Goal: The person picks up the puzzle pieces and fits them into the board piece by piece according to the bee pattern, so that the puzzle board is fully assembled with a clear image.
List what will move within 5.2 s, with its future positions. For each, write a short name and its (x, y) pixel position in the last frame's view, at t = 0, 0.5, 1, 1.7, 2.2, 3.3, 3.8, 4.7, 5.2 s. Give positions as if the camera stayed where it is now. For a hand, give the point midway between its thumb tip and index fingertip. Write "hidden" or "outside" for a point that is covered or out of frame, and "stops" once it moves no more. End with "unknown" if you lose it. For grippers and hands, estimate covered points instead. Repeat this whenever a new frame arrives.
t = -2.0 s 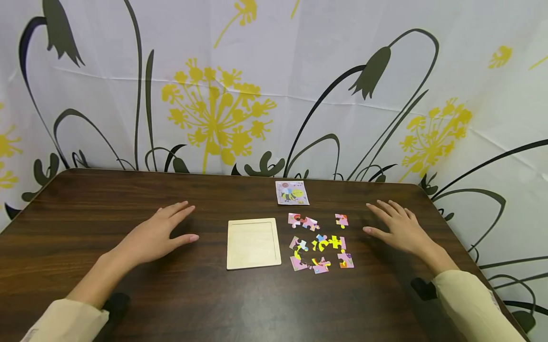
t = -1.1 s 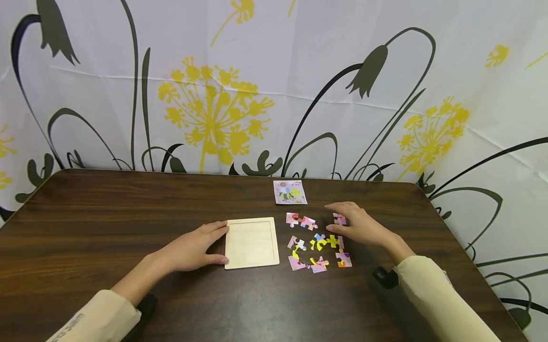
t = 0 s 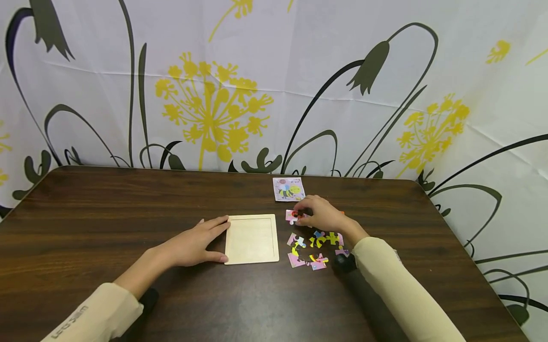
pink corner puzzle piece with red patch: (291, 217) (292, 217) (291, 216) (290, 214) (278, 213) (242, 227) (237, 227) stops
right hand: (284, 216) (283, 217) (283, 217) (282, 215) (271, 214) (236, 226) (231, 226) (239, 220) (270, 215)

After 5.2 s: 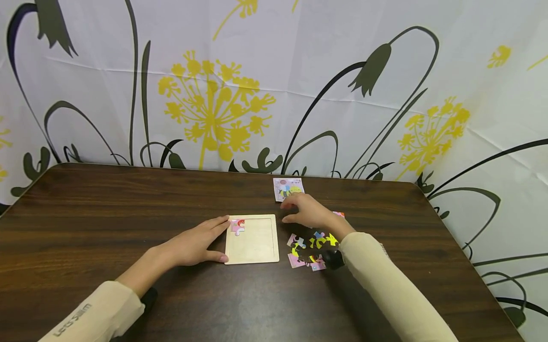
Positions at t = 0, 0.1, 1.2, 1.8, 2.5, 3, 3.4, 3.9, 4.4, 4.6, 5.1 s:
pink edge puzzle piece with red and blue patches: hidden hidden (306, 220) (306, 219) (305, 220) (301, 217) (293, 216) (277, 217) (258, 222) (254, 223) (251, 224)
right hand: (271, 214) (278, 215) (299, 222) (300, 221) (299, 222) (295, 219) (287, 218) (272, 219) (255, 222) (250, 224) (247, 226)

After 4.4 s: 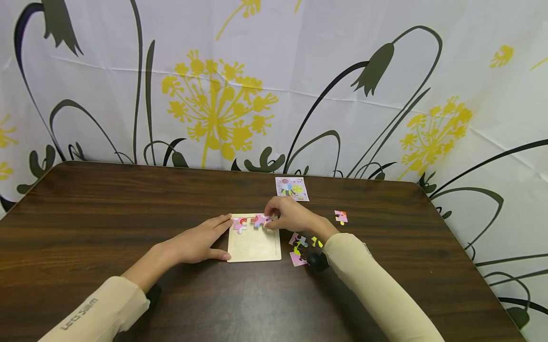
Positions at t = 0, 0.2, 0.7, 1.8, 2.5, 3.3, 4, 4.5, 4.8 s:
right hand: (257, 221) (252, 222) (249, 224) (245, 223) (245, 223) (244, 223) (242, 224) (246, 223) (246, 224)

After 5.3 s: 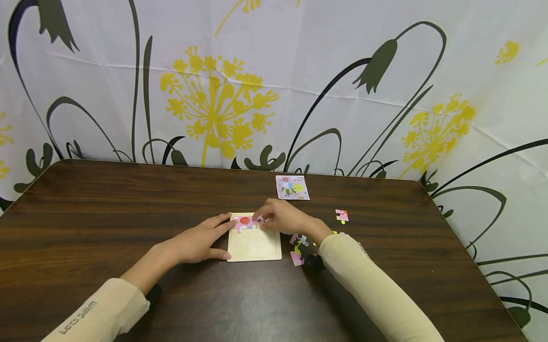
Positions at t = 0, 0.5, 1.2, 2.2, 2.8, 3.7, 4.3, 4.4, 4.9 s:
pink corner puzzle piece with yellow tab: (342, 216) (342, 216) hidden (342, 216) (341, 215) (341, 215) (332, 211) (327, 209) (297, 213)
right hand: (247, 222) (255, 217) (294, 207) (333, 214) (333, 215) (333, 215) (324, 211) (319, 210) (290, 213)

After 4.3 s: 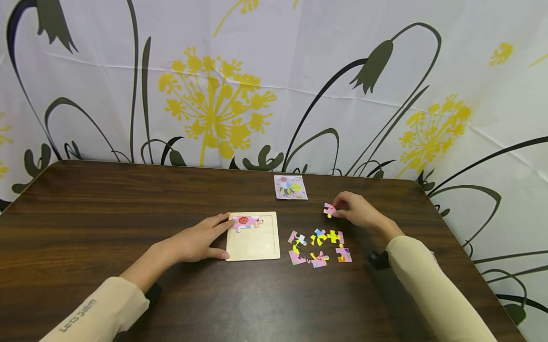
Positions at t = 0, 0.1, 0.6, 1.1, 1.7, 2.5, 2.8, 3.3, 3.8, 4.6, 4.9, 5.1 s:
pink corner puzzle piece with yellow tab: (330, 210) (325, 208) (295, 212) (269, 220) stops
right hand: (322, 210) (317, 210) (288, 213) (263, 219) (259, 221) (258, 222) (258, 223) (258, 223) (266, 221) (288, 238) stops

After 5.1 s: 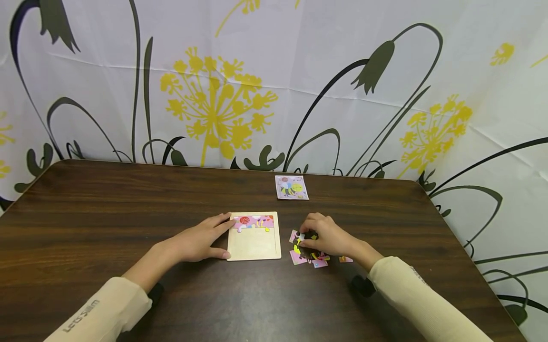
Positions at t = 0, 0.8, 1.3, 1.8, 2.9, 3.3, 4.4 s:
pink edge puzzle piece with bee stripes and pale blue tab: (297, 237) (297, 237) (296, 237) (297, 234) (251, 234) (242, 234) (239, 233)
right hand: (289, 239) (289, 238) (289, 238) (289, 235) (247, 233) (236, 234) (234, 234)

